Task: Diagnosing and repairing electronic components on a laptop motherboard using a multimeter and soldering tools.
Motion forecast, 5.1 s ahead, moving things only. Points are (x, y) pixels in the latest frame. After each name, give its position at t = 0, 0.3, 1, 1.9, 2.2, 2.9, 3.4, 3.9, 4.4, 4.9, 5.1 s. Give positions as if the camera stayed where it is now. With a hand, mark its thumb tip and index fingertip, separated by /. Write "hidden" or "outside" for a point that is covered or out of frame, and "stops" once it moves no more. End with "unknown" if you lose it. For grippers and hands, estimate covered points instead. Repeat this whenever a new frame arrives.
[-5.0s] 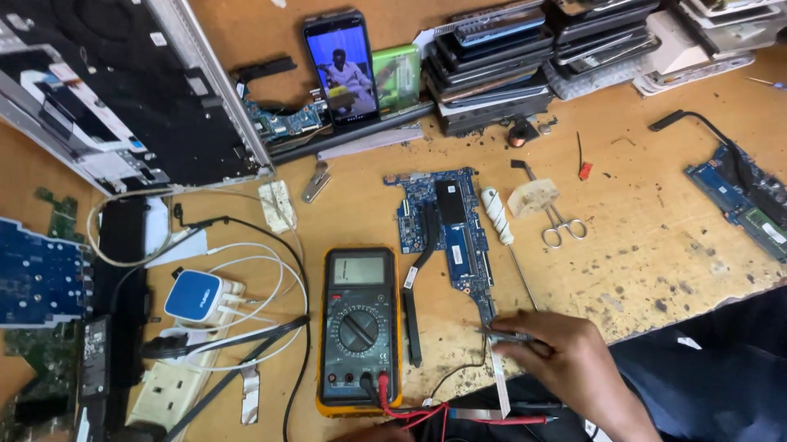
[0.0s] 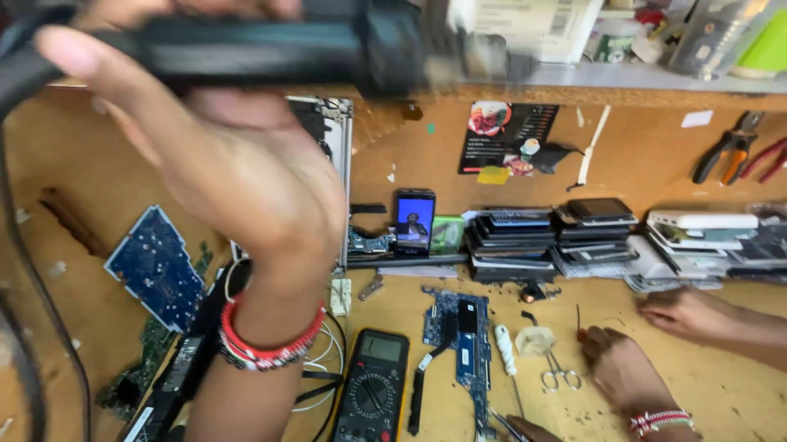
black hot air gun with hose: (289, 55) (428, 228) (495, 295) (477, 337) (476, 330) (477, 331) (476, 330) (477, 334) stops
black tweezers: hidden (529, 441) (525, 417) (520, 426) (518, 437) (513, 437) (511, 437) (512, 440) stops
left hand: (62, 69)/(175, 27) (360, 182)/(408, 177) (487, 250)/(504, 267) (476, 305)/(492, 317) (470, 308)/(485, 322) (469, 309)/(486, 322) (470, 310)/(486, 323) (472, 311)/(488, 328) (473, 313)/(489, 329) stops

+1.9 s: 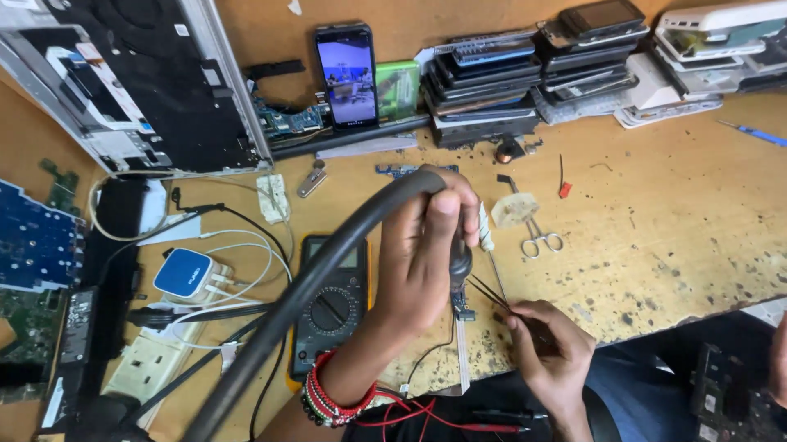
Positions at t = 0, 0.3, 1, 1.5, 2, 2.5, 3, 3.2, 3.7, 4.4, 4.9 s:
black tweezers: (507, 307) (505, 318) (500, 319) (498, 319) (499, 322) (499, 324) (500, 325) (500, 326) (499, 325) (530, 323) (547, 313)
left hand: (451, 200)/(476, 209) (442, 208)/(466, 220) (440, 207)/(466, 215) (441, 207)/(467, 216) (445, 209)/(470, 223) (447, 211)/(471, 224) (451, 214)/(474, 228) stops
right hand: (512, 318)/(512, 309) (509, 322)/(511, 328) (498, 326)/(502, 327) (496, 326)/(501, 324) (498, 327)/(501, 329) (497, 328)/(502, 332) (500, 328)/(504, 335) (499, 328)/(503, 334) (499, 326)/(502, 334) (527, 328)/(537, 329) (543, 318)/(545, 312)

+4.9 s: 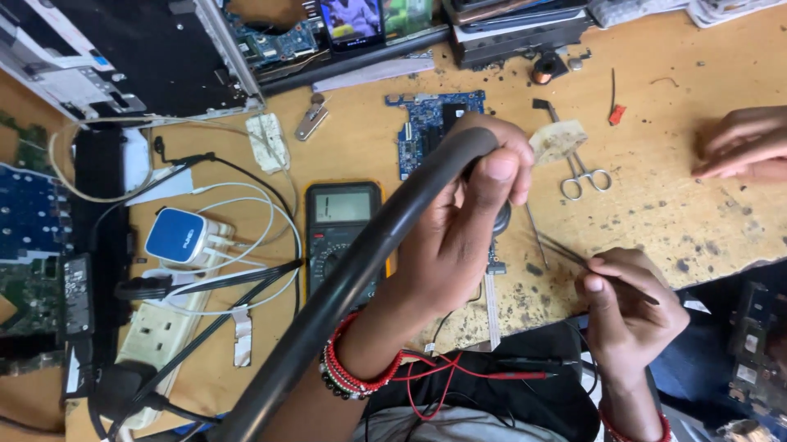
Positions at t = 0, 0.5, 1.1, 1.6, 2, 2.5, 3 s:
black hot air gun with hose: (498, 209) (479, 196) (482, 215) (478, 213) (480, 215) (489, 212) (494, 211)
black tweezers: (594, 266) (576, 226) (576, 231) (571, 232) (566, 235) stops
left hand: (502, 162)/(527, 176) (494, 165)/(520, 186) (490, 164)/(510, 191) (482, 167)/(512, 190) (488, 164)/(512, 184) (494, 158)/(512, 191) (496, 161)/(514, 190)
right hand: (590, 272)/(591, 265) (585, 232)/(582, 223) (567, 233)/(580, 230) (559, 233)/(578, 228) (555, 235)/(570, 231) stops

